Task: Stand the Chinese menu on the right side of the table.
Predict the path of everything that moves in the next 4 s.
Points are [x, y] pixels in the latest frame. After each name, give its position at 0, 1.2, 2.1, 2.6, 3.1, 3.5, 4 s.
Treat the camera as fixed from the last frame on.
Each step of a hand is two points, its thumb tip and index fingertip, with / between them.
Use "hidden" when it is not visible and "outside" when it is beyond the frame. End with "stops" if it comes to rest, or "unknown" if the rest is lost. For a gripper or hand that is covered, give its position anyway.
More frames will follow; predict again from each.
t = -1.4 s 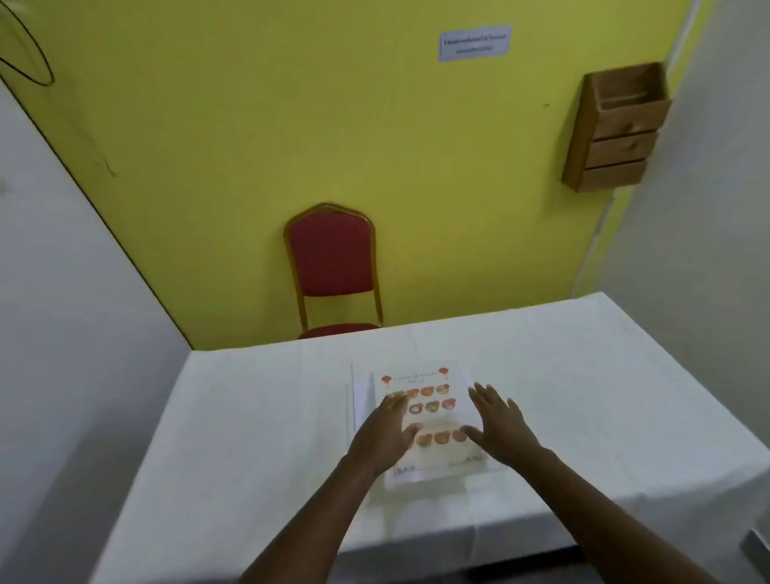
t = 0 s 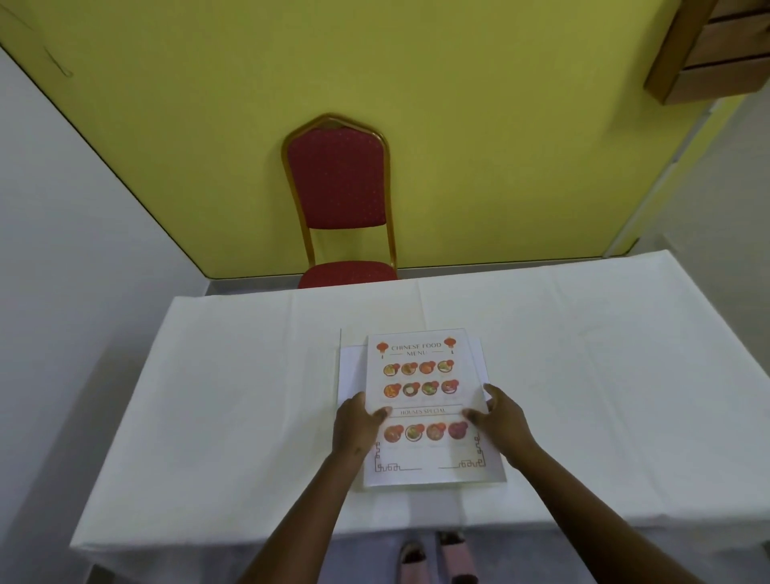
Chinese food menu in clear stand: [423, 405] [471, 328] [575, 307] [577, 308] [577, 314] [578, 321] [579, 325]
left hand: [390, 406]/[380, 403] [431, 343]/[406, 334] [543, 332]/[518, 325] [542, 332]/[518, 327] [545, 339]/[524, 332] [543, 347]/[526, 335] [545, 353]/[528, 340]
right hand: [463, 409]/[479, 386] [513, 351]/[531, 342] [615, 332]/[631, 321] [618, 333]/[632, 321] [617, 339]/[630, 325] [621, 345]/[630, 330] [623, 348]/[633, 333]

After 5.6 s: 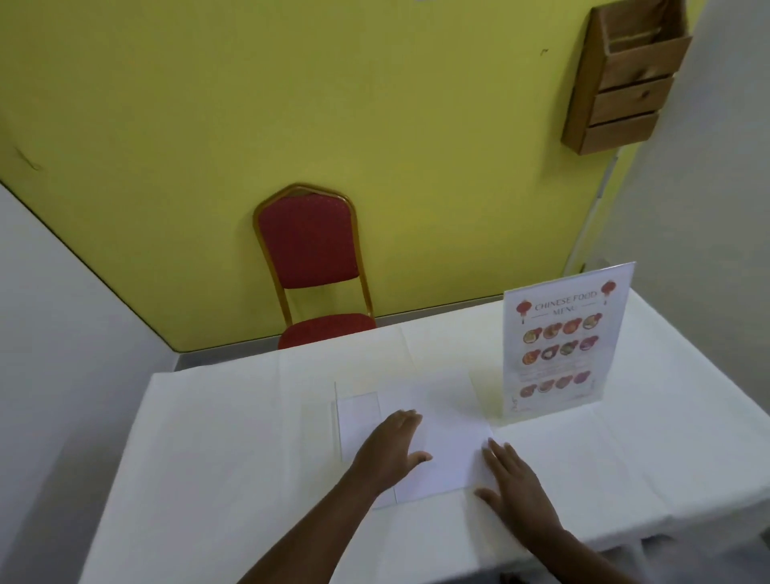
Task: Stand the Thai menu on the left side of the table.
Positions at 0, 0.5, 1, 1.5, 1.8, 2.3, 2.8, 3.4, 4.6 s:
Thai food menu in clear stand: [417, 437] [417, 437] [417, 437] [417, 437] [417, 437] [396, 424] [373, 420] [379, 401] [363, 389]
left hand: [429, 448]/[417, 406] [425, 448]/[407, 394] [432, 490]/[419, 435] [433, 490]/[418, 438] [430, 507]/[424, 473] [410, 478]/[416, 458] [370, 464]/[377, 446] [318, 431]/[321, 416] [310, 401]/[311, 398]
right hand: [477, 499]/[487, 456] [473, 478]/[483, 439] [465, 476]/[476, 450] [478, 457]/[480, 448] [476, 451]/[477, 441] [467, 479]/[473, 432] [458, 436]/[442, 406] [433, 412]/[459, 373] [405, 390]/[414, 382]

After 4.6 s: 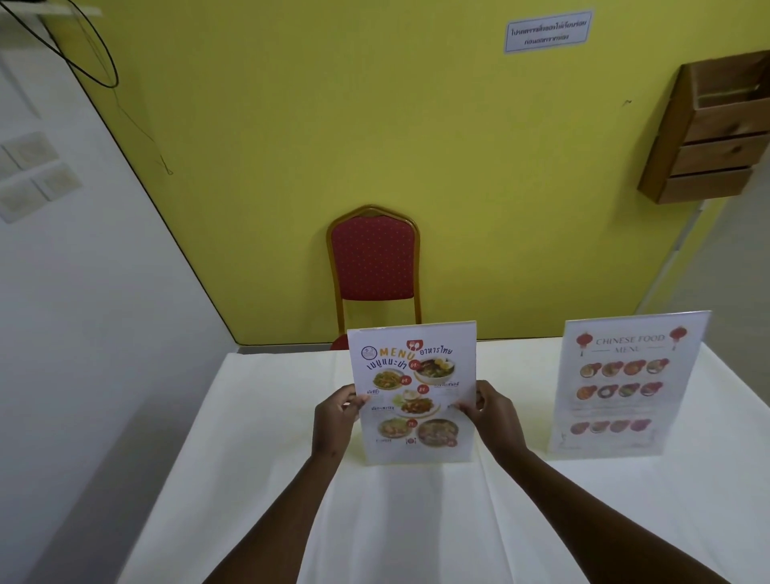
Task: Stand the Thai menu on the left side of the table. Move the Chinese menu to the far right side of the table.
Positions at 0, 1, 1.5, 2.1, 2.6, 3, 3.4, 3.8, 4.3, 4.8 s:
Chinese food menu in clear stand: [621, 387] [621, 387] [621, 387] [621, 387] [621, 387] [621, 387] [621, 387] [620, 382] [647, 376] [691, 314]
left hand: [366, 395]/[367, 393] [369, 416]/[367, 421] [373, 420]/[367, 421] [406, 469]/[398, 433] [493, 479]/[494, 448] [569, 438]/[553, 402] [594, 419]/[557, 376] [588, 421]/[560, 385] [602, 398]/[586, 375] [658, 334]/[642, 321]
right hand: [455, 401]/[464, 396] [473, 421]/[474, 423] [470, 427]/[473, 421] [481, 461]/[490, 426] [545, 501]/[559, 459] [642, 469]/[663, 427] [668, 418]/[687, 377] [659, 411]/[678, 377] [698, 408]/[715, 378] [741, 340]/[756, 315]

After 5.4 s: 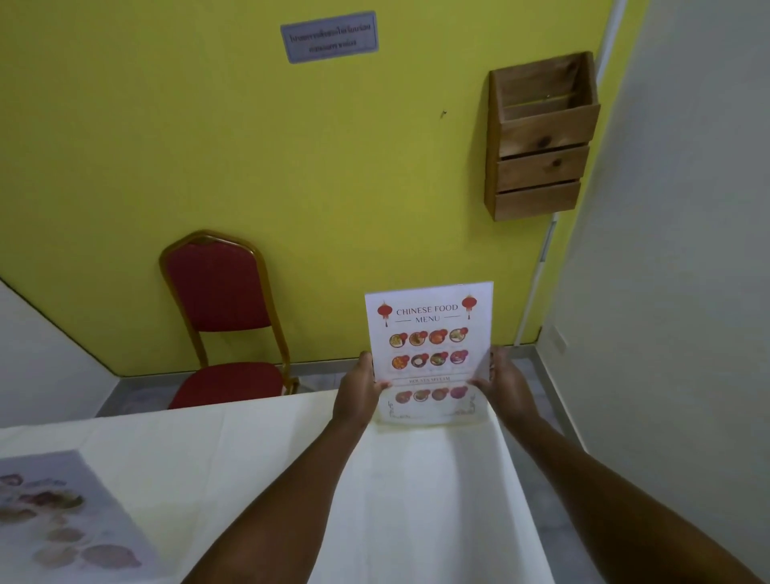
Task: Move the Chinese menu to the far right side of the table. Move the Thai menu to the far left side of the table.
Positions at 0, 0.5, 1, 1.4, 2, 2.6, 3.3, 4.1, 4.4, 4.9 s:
Thai food menu in clear stand: [58, 524] [58, 524] [58, 524] [58, 524] [58, 524] [58, 524] [58, 524] outside outside outside
left hand: [390, 384]/[375, 368] [387, 389]/[375, 374] [386, 389]/[374, 372] [388, 394]/[373, 371] [347, 502]/[329, 458] outside outside outside outside outside
right hand: [469, 382]/[481, 355] [463, 385]/[474, 358] [460, 385]/[471, 358] [459, 391]/[473, 366] [423, 501]/[423, 452] outside outside/[149, 529] [5, 499]/[12, 487] outside outside

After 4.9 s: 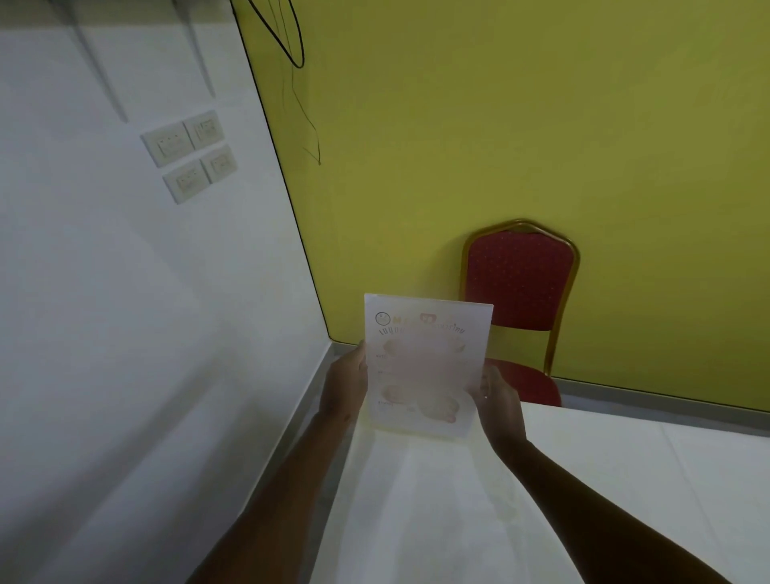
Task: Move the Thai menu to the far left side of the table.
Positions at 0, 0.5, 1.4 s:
left hand: [368, 358]/[369, 343] [372, 368]/[369, 344] [374, 373]/[371, 375]

